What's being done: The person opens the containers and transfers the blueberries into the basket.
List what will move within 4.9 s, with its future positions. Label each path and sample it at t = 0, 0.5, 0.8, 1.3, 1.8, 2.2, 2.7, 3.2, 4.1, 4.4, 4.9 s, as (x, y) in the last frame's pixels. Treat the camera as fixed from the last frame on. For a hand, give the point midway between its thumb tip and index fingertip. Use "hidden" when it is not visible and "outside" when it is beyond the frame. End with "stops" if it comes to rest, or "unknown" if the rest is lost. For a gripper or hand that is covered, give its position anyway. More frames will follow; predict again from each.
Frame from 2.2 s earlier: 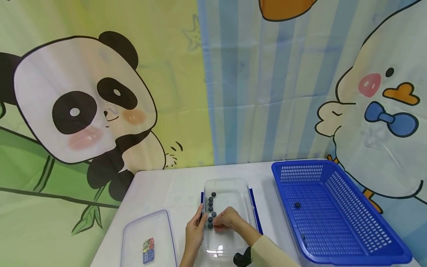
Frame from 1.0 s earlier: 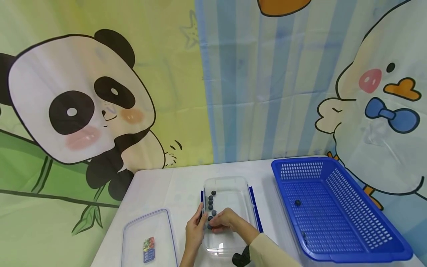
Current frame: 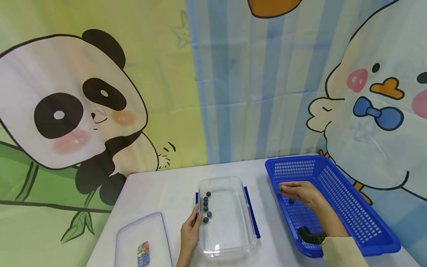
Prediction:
blueberry: (281, 191) (299, 195) (301, 198) (298, 201) stops
blueberry: (206, 220) (206, 220) (206, 220) (206, 220) (206, 220) (206, 220) (206, 220) (206, 220) (205, 219) (207, 208) (268, 178)
right hand: (281, 187) (300, 197) (301, 199) (301, 200) (263, 179) (214, 199) (206, 213) (206, 217) (203, 219) (208, 208) (269, 177)

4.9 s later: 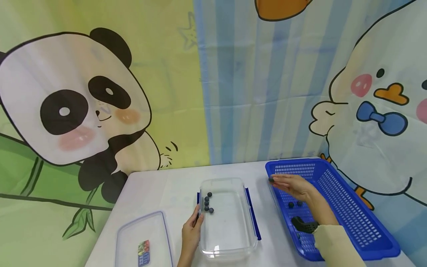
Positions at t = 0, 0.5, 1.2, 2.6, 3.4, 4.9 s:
blueberry: (271, 180) (303, 191) (302, 195) (285, 183) stops
blueberry: (211, 211) (211, 211) (211, 211) (211, 211) (208, 215) (237, 188)
right hand: (272, 179) (305, 191) (304, 196) (211, 209) (208, 214) (237, 187)

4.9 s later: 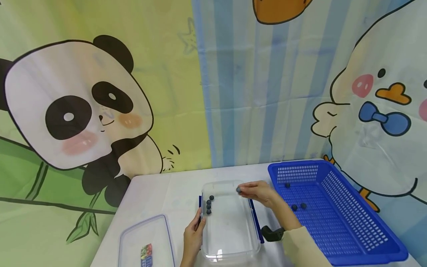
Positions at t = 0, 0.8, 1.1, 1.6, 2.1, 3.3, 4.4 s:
blueberry: (239, 190) (293, 194) (294, 196) hidden hidden hidden hidden
blueberry: (209, 211) (209, 211) (209, 211) (209, 211) (209, 211) (209, 211) (213, 202)
right hand: (240, 189) (294, 196) (295, 197) (284, 181) (225, 181) (209, 211) (213, 201)

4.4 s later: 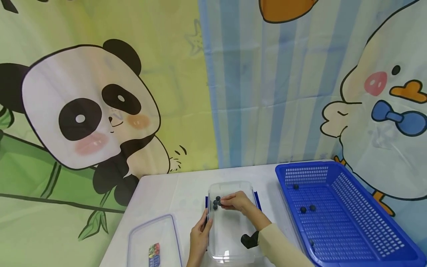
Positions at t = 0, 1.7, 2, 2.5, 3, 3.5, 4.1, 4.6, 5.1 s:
blueberry: (220, 203) (300, 198) stops
right hand: (220, 202) (312, 198) (299, 179) (243, 179) (218, 194) (216, 202) (216, 206) stops

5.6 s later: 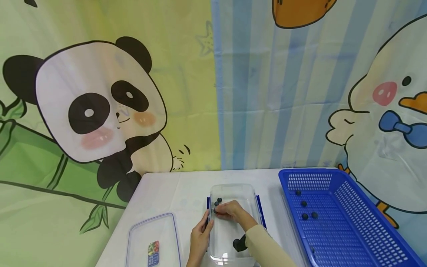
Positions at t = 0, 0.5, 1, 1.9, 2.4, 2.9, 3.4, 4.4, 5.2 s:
blueberry: (216, 210) (217, 204) (235, 189) (305, 190) (317, 202) (318, 206) (317, 207) (309, 208) (309, 208)
right hand: (215, 211) (216, 204) (234, 187) (304, 189) (317, 203) (320, 207) (318, 208) unknown

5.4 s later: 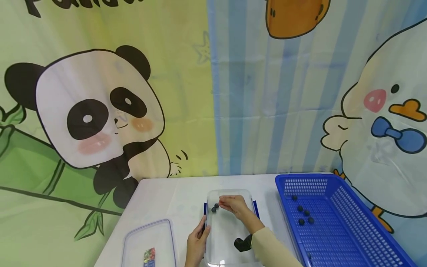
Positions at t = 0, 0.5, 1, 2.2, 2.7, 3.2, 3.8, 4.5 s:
blueberry: (213, 210) (213, 210) (213, 210) (213, 208) (225, 193) (266, 184) (304, 199) (307, 203)
right hand: (219, 199) (215, 209) (215, 210) (212, 207) (224, 193) (267, 184) (305, 200) (309, 206)

